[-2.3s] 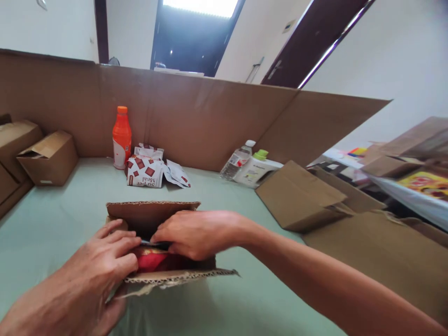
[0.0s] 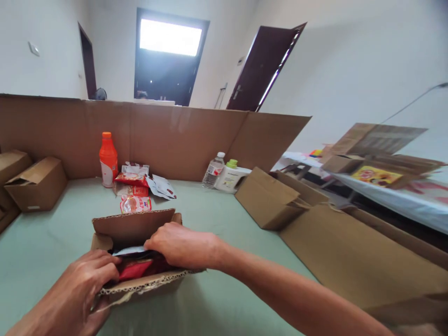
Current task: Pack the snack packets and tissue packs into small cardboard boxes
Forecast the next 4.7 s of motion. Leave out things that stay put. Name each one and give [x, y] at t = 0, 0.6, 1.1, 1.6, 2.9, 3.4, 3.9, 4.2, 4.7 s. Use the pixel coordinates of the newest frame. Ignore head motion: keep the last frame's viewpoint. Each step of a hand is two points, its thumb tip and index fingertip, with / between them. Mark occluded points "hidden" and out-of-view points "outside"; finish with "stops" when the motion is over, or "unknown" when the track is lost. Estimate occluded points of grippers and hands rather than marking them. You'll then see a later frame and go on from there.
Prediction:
small taped cardboard box: [140, 257] [146, 261] hidden hidden [145, 263] [139, 261] [142, 255] [140, 258] [148, 261]
white Super Meal packet: [133, 251] [143, 253] [143, 253] [143, 253] hidden hidden hidden hidden hidden
white Super Meal packet: [162, 187] [162, 187] [157, 184] [195, 159] [128, 251] [142, 244] [142, 244] hidden hidden
left hand: [109, 294]/[116, 299] [103, 301]/[123, 287] unknown
right hand: [163, 252]/[155, 259] [160, 223]/[150, 227] [152, 180]/[155, 177] [199, 176]/[199, 179] [147, 251]/[140, 259] [164, 224]/[151, 221] [177, 237]/[168, 209] [177, 261]/[161, 233] [182, 271]/[169, 244]

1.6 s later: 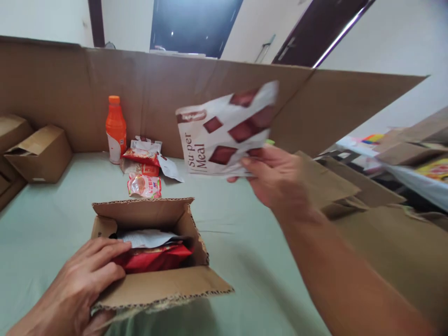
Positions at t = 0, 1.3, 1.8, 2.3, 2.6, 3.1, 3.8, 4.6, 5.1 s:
small taped cardboard box: hidden [150, 251] [143, 253] [145, 244] [143, 247] [153, 247] outside hidden hidden
white Super Meal packet: [225, 131] [131, 233] [147, 230] [147, 230] hidden hidden hidden hidden hidden
small cardboard box with torn flaps: [399, 257] [399, 257] [399, 257] [399, 257] [399, 257] [399, 257] [399, 257] [399, 257] [440, 270]
right hand: [227, 155]/[226, 159] [152, 237]/[144, 242] [177, 216]/[159, 210] [191, 231]/[181, 195] [188, 257]/[170, 222] [191, 262]/[178, 232] [124, 270]/[119, 258] [166, 252]/[161, 237] outside

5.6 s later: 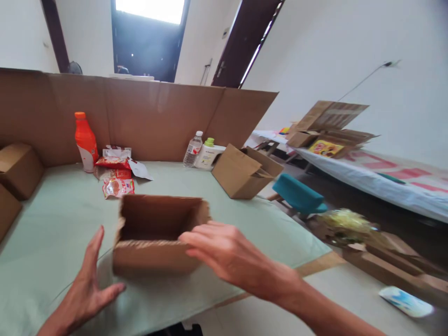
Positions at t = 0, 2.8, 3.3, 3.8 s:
small cardboard box with torn flaps: [161, 235] [102, 221] [92, 223] [77, 226]
red snack packet: [113, 161] [169, 198] [182, 233] [197, 154]
left hand: [120, 280]/[102, 232] [85, 260]/[71, 220] unknown
right hand: [194, 244]/[188, 248] [172, 202]/[170, 200] [171, 227]/[167, 214] [203, 162]/[211, 158]

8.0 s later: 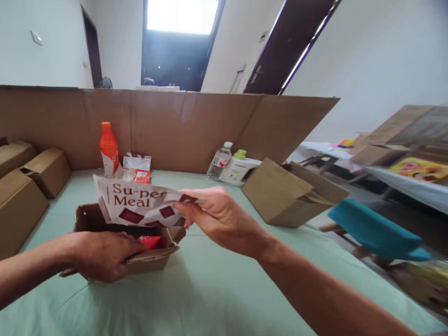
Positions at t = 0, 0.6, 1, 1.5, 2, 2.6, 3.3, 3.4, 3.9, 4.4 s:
small cardboard box with torn flaps: [126, 243] [122, 241] [122, 241] [122, 242] [121, 242] [125, 244] [122, 244] stops
white Super Meal packet: [143, 203] [117, 232] [119, 233] [129, 238] [129, 237] [129, 237] hidden hidden hidden hidden
pink and white snack pouch: hidden [176, 205] [176, 205] [176, 205] [170, 209] [202, 178] [109, 239] [106, 239] [110, 237] [110, 237]
left hand: [132, 264]/[155, 261] [117, 279]/[148, 264] [117, 284]/[148, 258] [114, 282]/[133, 258] [118, 283]/[126, 274] [114, 292]/[128, 273] [110, 290]/[126, 269] [109, 289]/[126, 269] [68, 271]/[63, 229] [88, 241]/[85, 213]
right hand: [175, 203]/[180, 225] [141, 227]/[138, 233] [144, 234]/[139, 231] [149, 235]/[142, 245] [179, 221]/[168, 202] [191, 191]/[184, 178] [117, 239]/[116, 240] [114, 240]/[118, 242] [160, 216]/[151, 214] [158, 226]/[148, 206]

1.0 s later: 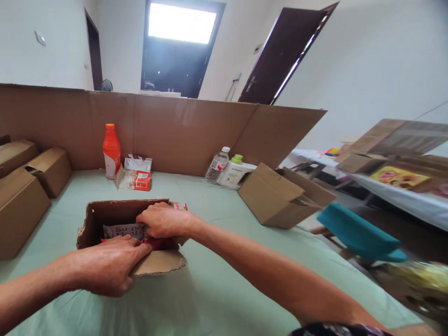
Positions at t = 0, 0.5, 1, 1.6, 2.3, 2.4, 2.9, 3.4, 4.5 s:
small cardboard box with torn flaps: [130, 238] [129, 239] [128, 239] [131, 241] [129, 241] [128, 241] [127, 242] [130, 242] [91, 219]
white Super Meal packet: [125, 231] [134, 236] [134, 235] [134, 235] hidden hidden hidden hidden hidden
pink and white snack pouch: [180, 206] [180, 206] [173, 209] [211, 178] [115, 237] [112, 237] [120, 234] [120, 234] hidden
left hand: [126, 279]/[154, 255] [122, 277]/[140, 255] [126, 278]/[133, 270] [123, 287]/[135, 269] [118, 285]/[133, 265] [117, 285]/[132, 266] [79, 266]/[74, 225] [97, 237]/[93, 210] [80, 234]/[79, 220]
right hand: [150, 232]/[143, 230] [155, 234]/[147, 243] [181, 221]/[170, 203] [199, 191]/[192, 179] [123, 237]/[121, 238] [120, 238]/[123, 241] [168, 214]/[158, 212] [167, 223]/[155, 204] [119, 200]/[117, 191]

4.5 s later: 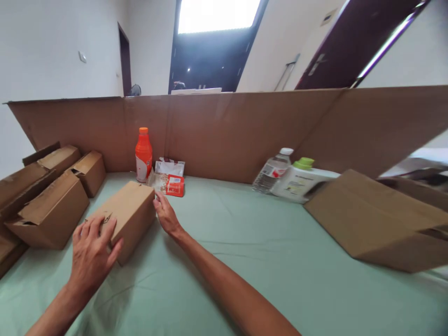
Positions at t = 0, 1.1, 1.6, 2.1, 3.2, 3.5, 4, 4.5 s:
small cardboard box with torn flaps: [125, 219] [101, 171] stops
small open cardboard box: [374, 222] [374, 222] [374, 222] [405, 215] [186, 263] [175, 261] [165, 253] [166, 270]
left hand: [117, 235]/[115, 221] [131, 240]/[129, 227] unknown
right hand: [152, 203]/[149, 193] [145, 229]/[140, 224] [289, 192]/[284, 180] [395, 199]/[391, 216] [269, 307]/[236, 307] [240, 328]/[204, 294] [209, 332]/[185, 278] outside/[186, 287]

